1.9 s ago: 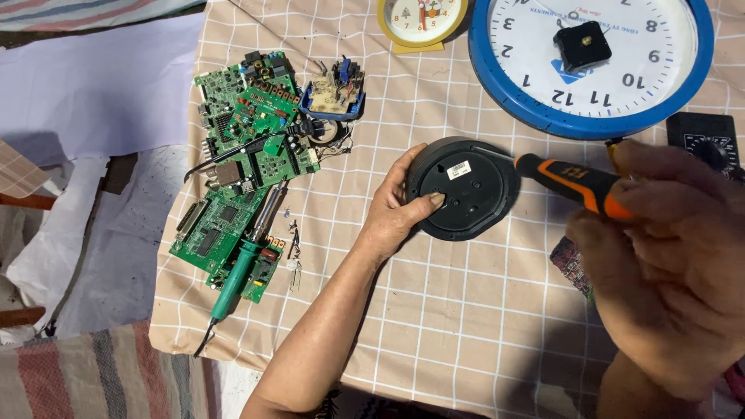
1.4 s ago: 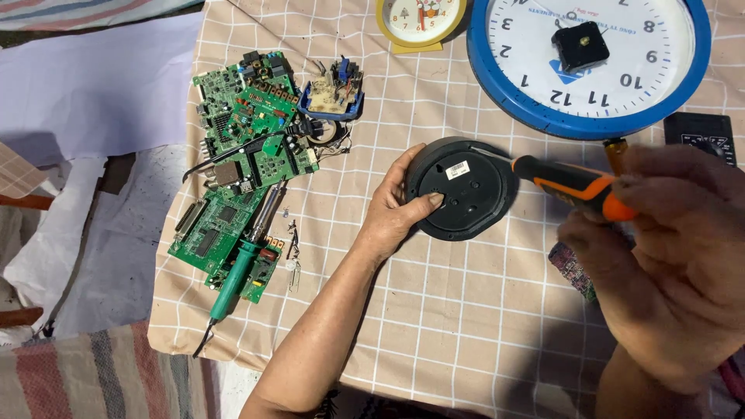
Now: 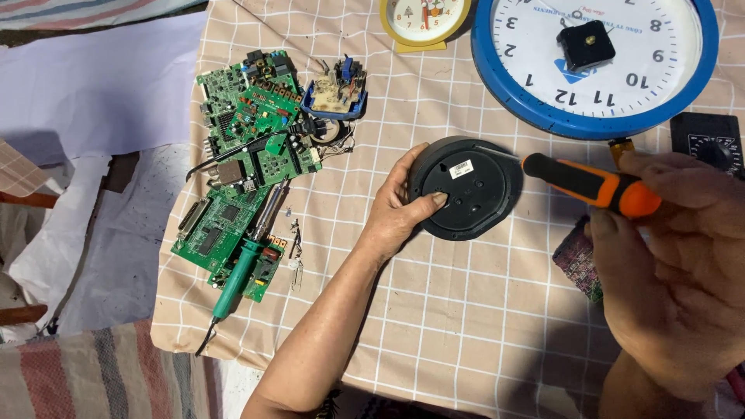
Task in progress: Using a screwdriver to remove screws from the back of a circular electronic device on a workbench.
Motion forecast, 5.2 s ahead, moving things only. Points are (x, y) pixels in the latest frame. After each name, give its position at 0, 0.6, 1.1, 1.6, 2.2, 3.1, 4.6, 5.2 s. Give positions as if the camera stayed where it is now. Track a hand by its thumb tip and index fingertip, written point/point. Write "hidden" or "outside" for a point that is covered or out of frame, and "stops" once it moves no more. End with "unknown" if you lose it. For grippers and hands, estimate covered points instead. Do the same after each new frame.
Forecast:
orange and black screwdriver: (559, 173) (554, 173) (551, 177) (550, 182) (578, 185) (543, 250) (519, 230) (533, 236)
round black plastic device: (467, 187) (465, 187) (464, 187) (466, 187) (466, 187) (443, 171) stops
tiny metal screw: hidden hidden hidden hidden hidden (441, 283) (420, 266) (427, 262)
left hand: (443, 200)/(428, 146) (442, 199)/(427, 146) (441, 199)/(427, 146) (442, 199)/(428, 146) (443, 199)/(428, 146) (420, 186)/(397, 142) (426, 182)/(404, 136) (430, 184)/(408, 137)
right hand: (600, 218)/(647, 190) (591, 218)/(641, 186) (574, 222)/(626, 188) (567, 229)/(612, 185) (612, 222)/(651, 189) (566, 233)/(548, 218) (517, 235)/(520, 218) (537, 252)/(543, 231)

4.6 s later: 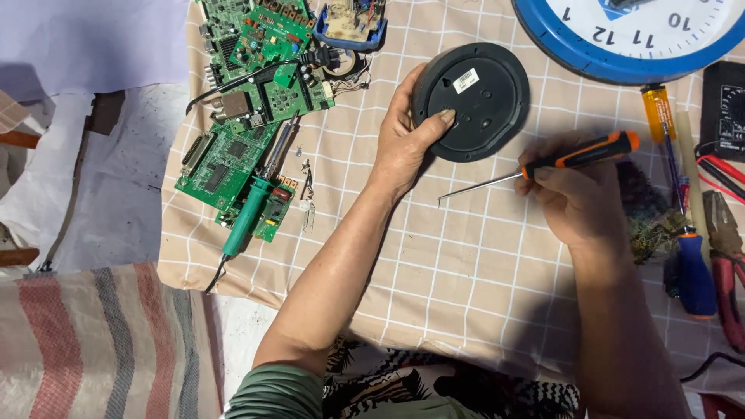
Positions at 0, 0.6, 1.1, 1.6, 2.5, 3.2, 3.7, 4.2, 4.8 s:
orange and black screwdriver: (542, 170) (556, 176) (556, 169) (543, 166) (537, 166) (558, 156) (594, 195) (545, 211) (547, 204)
tiny metal screw: (440, 201) (449, 198) (455, 218) (451, 215) (453, 205) stops
right hand: (539, 175)/(545, 157) (558, 193)/(568, 171) (555, 169)/(554, 158) (540, 161)/(535, 159) (539, 156)/(538, 158) (565, 144)/(569, 146) (579, 186)/(608, 182) (517, 201)/(546, 196) (523, 199)/(555, 194)

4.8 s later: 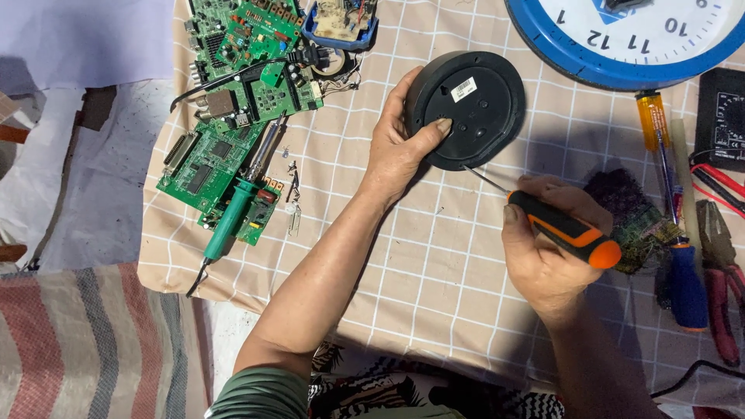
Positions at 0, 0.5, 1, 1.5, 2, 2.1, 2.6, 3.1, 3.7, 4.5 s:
orange and black screwdriver: (536, 211) (530, 209) (521, 218) (529, 211) (532, 216) (536, 214) (526, 213) (529, 215) stops
right hand: (512, 205)/(543, 200) (505, 204)/(537, 199) (503, 215)/(519, 201) (501, 203)/(512, 197) (499, 206)/(518, 203) (501, 200)/(518, 201) (499, 215)/(529, 201) (499, 214)/(527, 198) (508, 212)/(536, 197) (496, 208)/(524, 208)

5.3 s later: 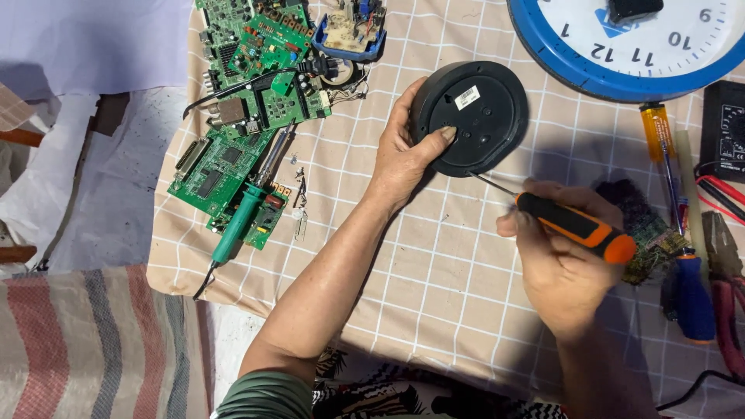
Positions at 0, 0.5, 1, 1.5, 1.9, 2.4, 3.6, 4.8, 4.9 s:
orange and black screwdriver: (547, 213) (538, 222) (544, 222) (541, 224) (545, 221) (546, 218) (544, 224) (546, 227) (543, 230)
right hand: (522, 210)/(540, 203) (517, 217)/(538, 205) (519, 209)/(533, 210) (510, 217)/(534, 210) (516, 217)/(542, 209) (527, 208)/(538, 210) (517, 218)/(549, 209) (515, 221)/(547, 210) (514, 223)/(544, 215)

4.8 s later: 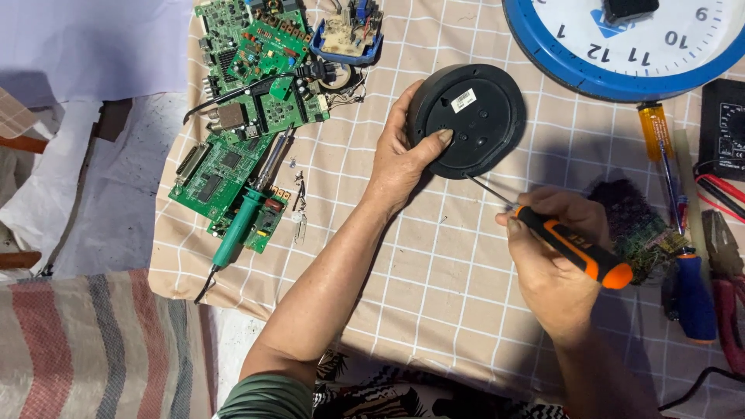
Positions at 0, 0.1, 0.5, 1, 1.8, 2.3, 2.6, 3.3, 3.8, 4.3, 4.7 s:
orange and black screwdriver: (544, 227) (540, 230) (558, 233) (571, 228) (567, 228) (575, 236) (545, 228) (538, 225) (529, 234) (573, 218) (594, 208)
tiny metal screw: hidden hidden hidden (463, 175) (464, 175) (464, 187) (436, 217) (445, 214) (456, 197) (457, 193) (463, 182)
right hand: (512, 222)/(544, 210) (511, 224)/(541, 215) (524, 223)/(564, 220) (535, 218)/(579, 217) (528, 216)/(573, 217) (537, 227)/(584, 225) (516, 226)/(543, 220) (509, 222)/(531, 215) (505, 231)/(518, 226) (547, 216)/(579, 208) (574, 206)/(605, 196)

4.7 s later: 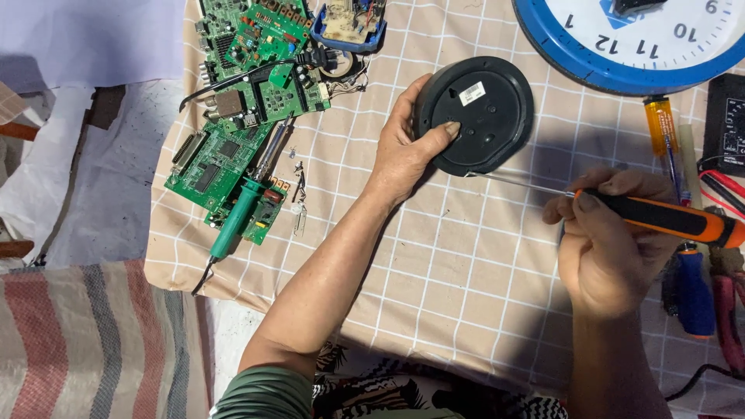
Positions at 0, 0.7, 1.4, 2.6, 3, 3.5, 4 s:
orange and black screwdriver: (603, 203) (611, 205) (604, 208) (564, 219) (547, 222) stops
right hand: (583, 200)/(616, 191) (594, 205)/(626, 198) (585, 206)/(618, 196) (533, 218)/(556, 206) (510, 223)/(533, 206) (505, 213)/(518, 210) (503, 214)/(517, 209)

